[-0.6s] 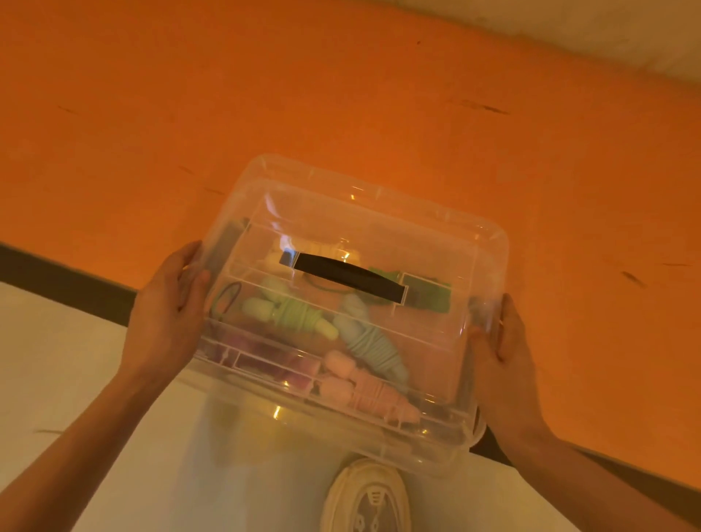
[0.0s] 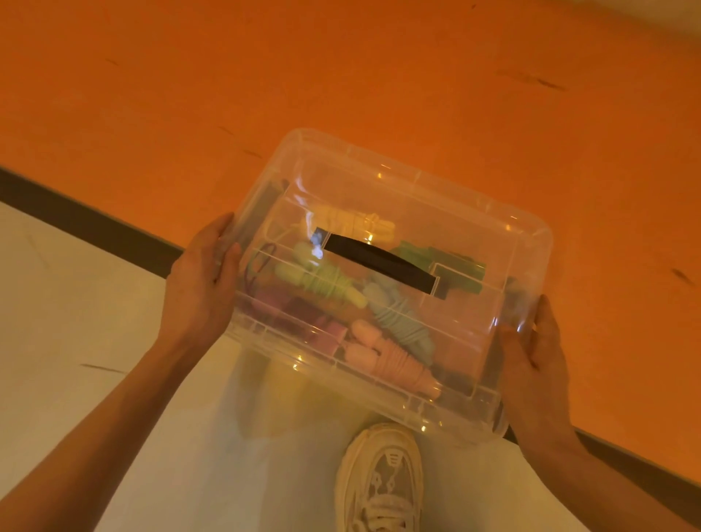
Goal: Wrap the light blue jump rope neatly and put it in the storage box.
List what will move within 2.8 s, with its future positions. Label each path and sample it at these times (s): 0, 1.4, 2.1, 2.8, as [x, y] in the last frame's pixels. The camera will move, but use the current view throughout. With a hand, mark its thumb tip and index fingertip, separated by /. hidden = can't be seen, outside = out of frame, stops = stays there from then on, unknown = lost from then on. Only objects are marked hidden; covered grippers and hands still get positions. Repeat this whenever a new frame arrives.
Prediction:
left hand: [235, 243]/[228, 212] [259, 209]/[230, 208] [261, 210]/[235, 204] [257, 212]/[242, 223]
right hand: [507, 317]/[540, 284] [497, 328]/[525, 300] [504, 306]/[508, 309] [500, 308]/[495, 315]

